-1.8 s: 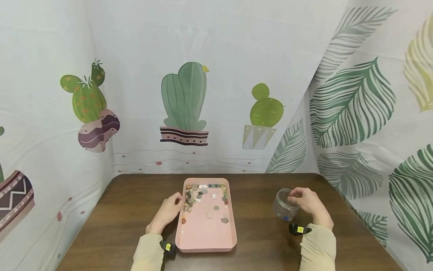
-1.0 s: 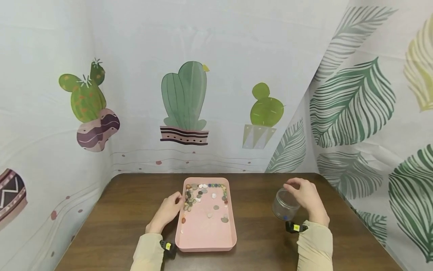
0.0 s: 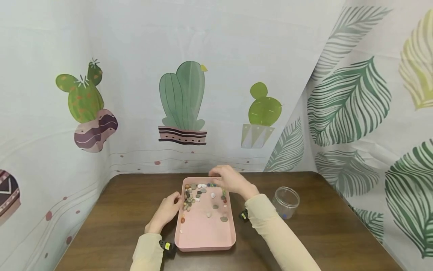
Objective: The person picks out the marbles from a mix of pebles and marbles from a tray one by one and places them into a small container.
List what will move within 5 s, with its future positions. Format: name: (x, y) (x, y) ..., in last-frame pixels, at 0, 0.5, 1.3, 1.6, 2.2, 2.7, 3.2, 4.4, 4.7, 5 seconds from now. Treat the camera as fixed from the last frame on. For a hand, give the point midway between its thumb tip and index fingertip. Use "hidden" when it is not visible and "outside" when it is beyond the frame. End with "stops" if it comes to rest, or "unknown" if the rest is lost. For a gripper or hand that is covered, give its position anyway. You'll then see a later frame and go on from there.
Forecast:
glass marble: hidden hidden hidden (194, 197) (206, 189) (223, 191) (245, 201) (279, 191) (283, 192) (285, 193)
right hand: (211, 179) (196, 197) (195, 201) (195, 197) (207, 187) (225, 194) (247, 203) (283, 192) (287, 193) (289, 194)

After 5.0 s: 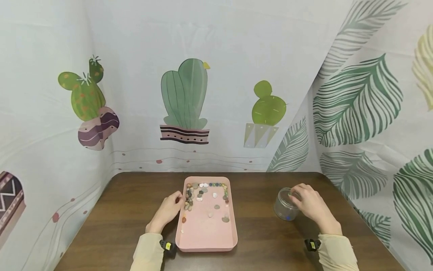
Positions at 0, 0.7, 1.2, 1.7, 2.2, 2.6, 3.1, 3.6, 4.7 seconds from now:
right hand: (293, 196) (292, 197) (294, 196) (284, 188) (241, 178) (219, 180) (202, 189) (197, 204) (190, 204)

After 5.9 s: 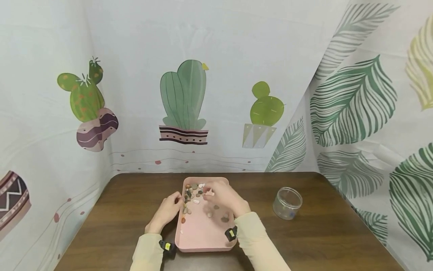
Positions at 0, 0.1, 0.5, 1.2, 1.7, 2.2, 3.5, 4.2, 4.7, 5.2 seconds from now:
glass marble: (204, 195) (208, 194) (218, 196) (263, 182) (285, 187) (291, 192) hidden hidden hidden hidden
right hand: (205, 197) (209, 197) (220, 197) (265, 183) (288, 187) (296, 192) (286, 184) (242, 188) (230, 198) (228, 203)

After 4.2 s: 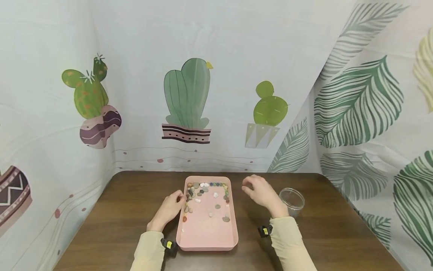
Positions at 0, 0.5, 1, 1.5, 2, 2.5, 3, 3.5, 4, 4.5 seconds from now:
glass marble: hidden hidden (228, 198) (228, 199) (229, 195) (244, 185) (269, 183) (291, 188) (291, 195) (288, 196)
right hand: (244, 188) (232, 197) (230, 203) (230, 203) (231, 198) (246, 187) (272, 184) (294, 189) (295, 196) (291, 197)

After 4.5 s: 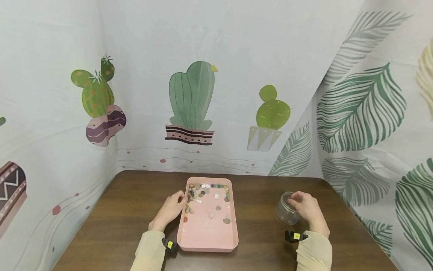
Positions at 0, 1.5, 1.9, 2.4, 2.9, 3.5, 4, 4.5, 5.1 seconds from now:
glass marble: hidden hidden hidden (227, 194) (227, 193) (234, 192) (263, 186) (288, 188) (291, 199)
right hand: (292, 201) (232, 188) (230, 195) (230, 197) (230, 194) (235, 193) (266, 186) (293, 189) (296, 200)

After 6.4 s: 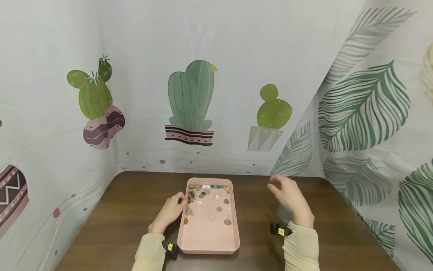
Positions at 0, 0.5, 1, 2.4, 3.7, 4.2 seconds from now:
glass marble: hidden (228, 191) (228, 191) (239, 185) (293, 191) (292, 198)
right hand: (271, 183) (234, 192) (229, 192) (240, 186) (296, 192) (296, 200)

